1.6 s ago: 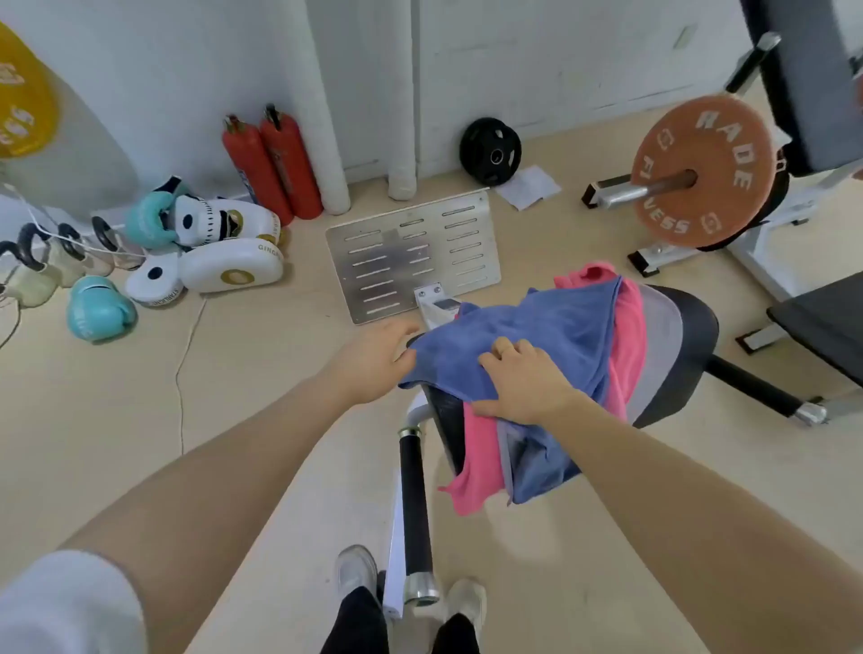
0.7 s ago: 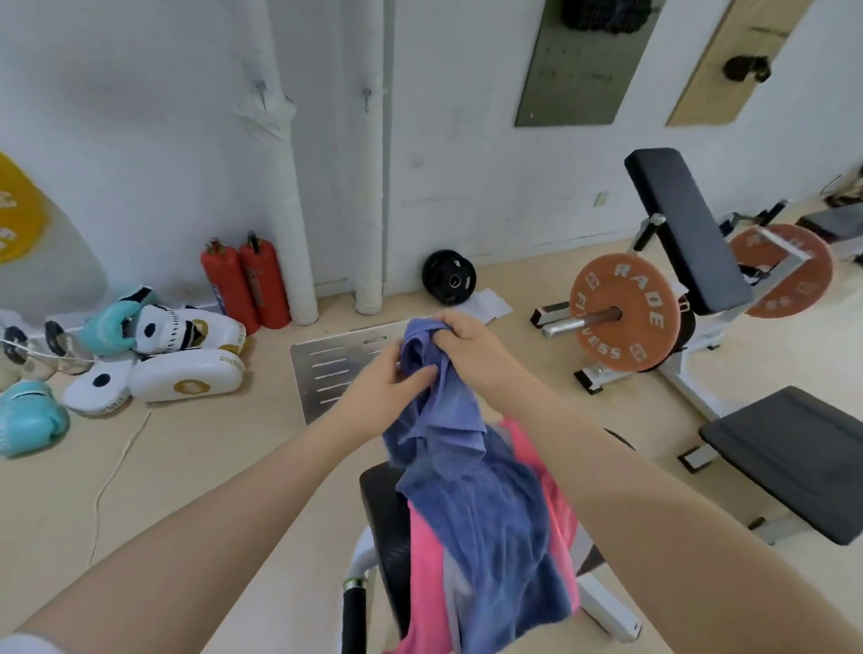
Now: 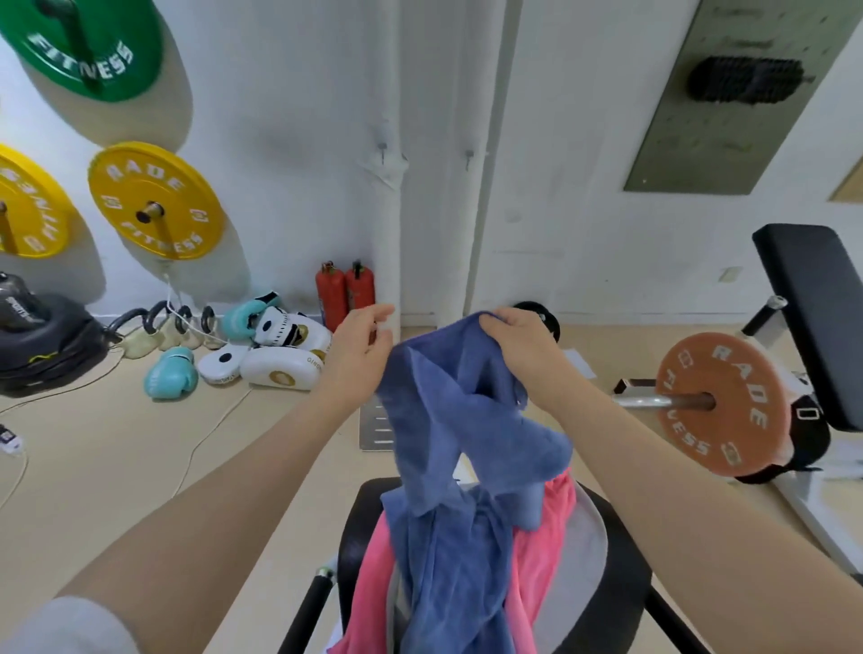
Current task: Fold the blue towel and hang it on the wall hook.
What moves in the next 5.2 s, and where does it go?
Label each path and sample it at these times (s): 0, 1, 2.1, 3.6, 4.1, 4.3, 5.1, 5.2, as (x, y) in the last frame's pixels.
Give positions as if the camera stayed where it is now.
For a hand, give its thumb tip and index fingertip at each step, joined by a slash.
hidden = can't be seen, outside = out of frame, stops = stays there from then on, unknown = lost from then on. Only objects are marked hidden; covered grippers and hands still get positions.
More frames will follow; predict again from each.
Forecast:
blue towel: (458, 411) (402, 419) (573, 364) (506, 601) (481, 591) (469, 577) (491, 574) (492, 579)
left hand: (385, 329)/(394, 309) (294, 421)/(296, 448) (532, 331)/(518, 335) (374, 530)/(369, 502) (343, 515)/(368, 505) (327, 508)/(350, 498) (555, 542)/(522, 491) (541, 538)/(516, 492)
right hand: (481, 319)/(478, 338) (586, 291)/(533, 287) (608, 281)/(601, 288) (561, 517)/(545, 518) (518, 530)/(521, 529) (513, 482)/(510, 480) (587, 511)/(611, 519) (605, 530)/(624, 528)

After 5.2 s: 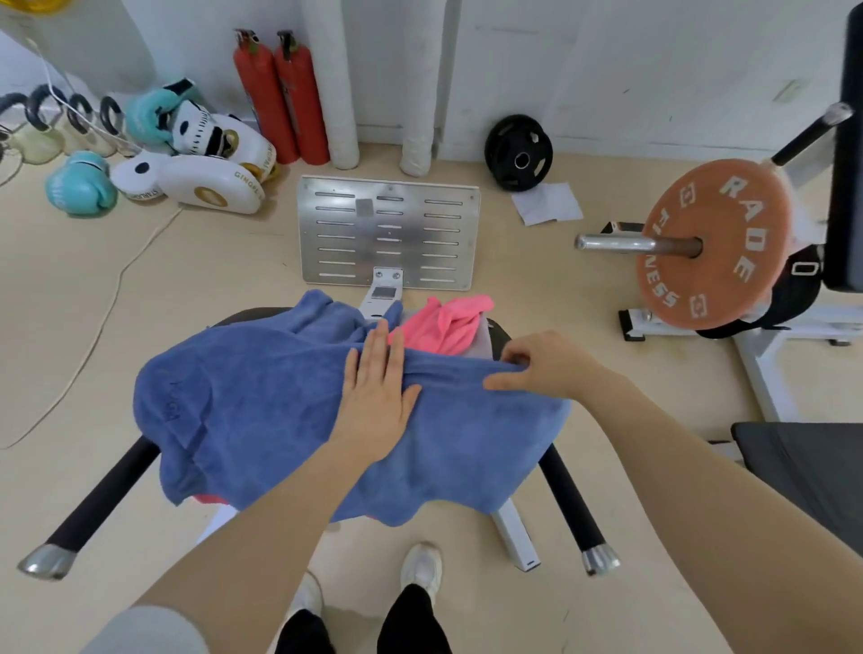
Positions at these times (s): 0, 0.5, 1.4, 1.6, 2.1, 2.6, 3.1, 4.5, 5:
blue towel: (344, 421) (361, 420) (319, 457) (297, 445) (263, 417) (258, 410) (228, 399) (254, 403) (274, 412)
left hand: (409, 383)/(391, 331) (470, 427)/(463, 390) (324, 339)/(359, 352) (340, 388)/(325, 347) (175, 325)/(181, 336) (202, 324)/(201, 340) (191, 305)/(202, 327) (183, 325)/(193, 312) (334, 342)/(345, 360)
right hand: (486, 379)/(514, 378) (547, 391)/(586, 401) (353, 384)/(333, 352) (318, 350)/(296, 356) (252, 344)/(266, 352) (219, 330)/(229, 335) (227, 323)/(196, 313) (257, 342)/(282, 340) (344, 364)/(365, 351)

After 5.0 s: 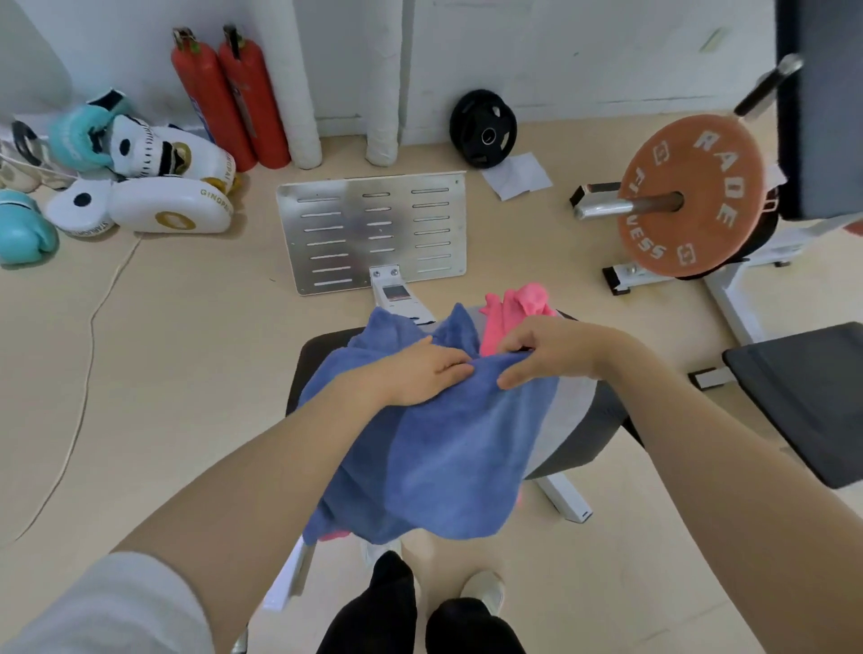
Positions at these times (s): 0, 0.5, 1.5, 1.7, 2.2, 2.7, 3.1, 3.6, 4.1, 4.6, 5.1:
blue towel: (434, 442) (449, 403) (453, 436) (450, 442) (437, 461) (414, 460) (436, 440) (445, 476) (445, 501) (449, 501) (454, 510)
left hand: (470, 362)/(472, 376) (426, 306)/(395, 318) (322, 488)/(311, 479) (319, 481)/(328, 488) (304, 515)/(327, 506) (321, 503)/(324, 517) (336, 502)/(355, 513) (335, 542)/(351, 547) (333, 566)/(345, 555) (295, 543)/(309, 546) (290, 554)/(284, 506)
right hand: (495, 382)/(528, 367) (526, 308)/(515, 298) (392, 495)/(355, 481) (348, 466)/(364, 445) (349, 478)/(345, 477) (434, 465)/(416, 452) (516, 474)/(529, 459) (553, 493)/(551, 495) (538, 571)/(551, 549) (616, 540)/(590, 536) (617, 528)/(618, 569)

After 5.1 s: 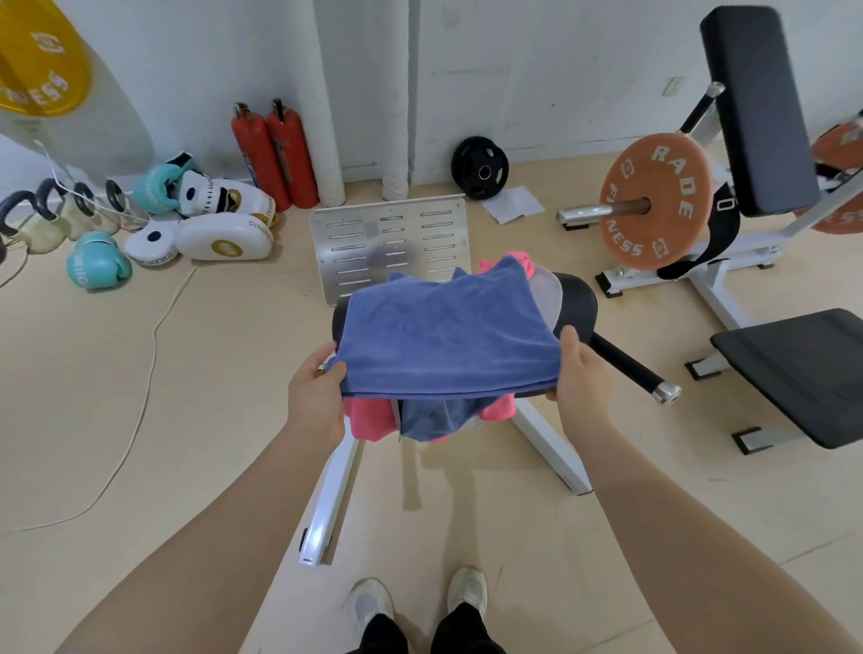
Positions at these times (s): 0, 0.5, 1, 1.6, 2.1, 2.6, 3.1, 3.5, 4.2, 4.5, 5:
blue towel: (449, 334) (478, 285) (516, 145) (516, 151) (502, 146) (497, 144) (514, 233) (495, 313) (491, 314) stops
left hand: (343, 366)/(338, 345) (409, 237)/(412, 221) (457, 52)/(468, 54) (506, 109)/(526, 90) (477, 108)/(486, 109) (472, 109)/(475, 103) (473, 229)/(477, 225) (475, 373)/(477, 375) (478, 348)/(473, 357) (452, 252)/(458, 259) (452, 259)/(449, 273)
right hand: (559, 342)/(561, 367) (550, 240)/(551, 230) (562, 46)/(547, 35) (513, 107)/(524, 93) (546, 158)/(540, 167) (543, 124)/(533, 116) (563, 231)/(551, 224) (555, 363)/(547, 364) (538, 285)/(535, 271) (502, 246)/(500, 253) (493, 255)/(487, 252)

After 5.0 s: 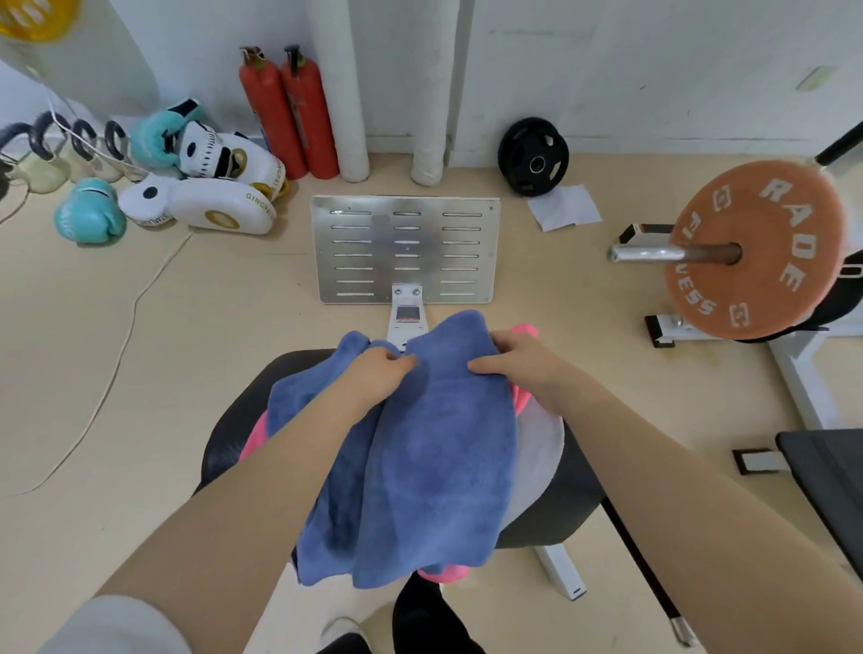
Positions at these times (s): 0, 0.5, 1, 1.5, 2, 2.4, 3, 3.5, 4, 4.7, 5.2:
blue towel: (440, 452) (465, 438) (461, 439) (458, 437) (458, 429) (451, 455) (452, 464) (457, 476) (465, 438) (461, 231) (453, 460)
left hand: (412, 355)/(409, 368) (441, 332)/(455, 347) (441, 315)/(455, 321) (430, 297)/(440, 301) (441, 288)/(446, 296) (405, 324)/(393, 340) (416, 397)/(398, 399) (397, 400)/(401, 422) (419, 385)/(442, 371) (404, 212)/(429, 209) (415, 436)/(409, 469)
right hand: (469, 367)/(464, 356) (556, 391)/(494, 361) (513, 358)/(483, 283) (505, 341)/(547, 337) (510, 293)/(530, 307) (505, 339)/(532, 322) (474, 411)/(475, 400) (489, 404)/(470, 397) (547, 406)/(499, 367) (527, 254)/(520, 223) (480, 412)/(490, 442)

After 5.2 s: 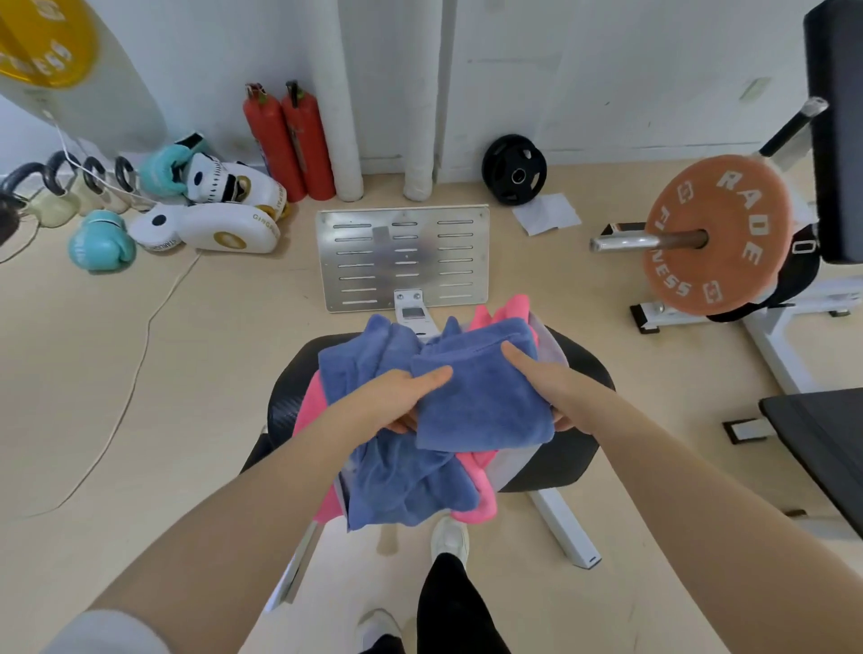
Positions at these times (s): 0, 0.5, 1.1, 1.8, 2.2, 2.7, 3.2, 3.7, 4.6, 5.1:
blue towel: (483, 391) (479, 360) (498, 368) (475, 360) (441, 445) (387, 471) (426, 492) (464, 403) outside outside
left hand: (452, 368)/(448, 400) (436, 334)/(441, 338) (496, 353)/(492, 327) (470, 314)/(458, 277) (444, 383)/(449, 383) (391, 398)/(385, 372) (405, 388)/(398, 402) (382, 349)/(379, 310) outside outside
right hand: (501, 350)/(510, 382) (518, 316)/(513, 321) (498, 326)/(519, 313) (493, 342)/(468, 308) (495, 402)/(435, 386) (421, 448)/(404, 417) (482, 457)/(511, 452) (499, 293)/(496, 301) outside outside

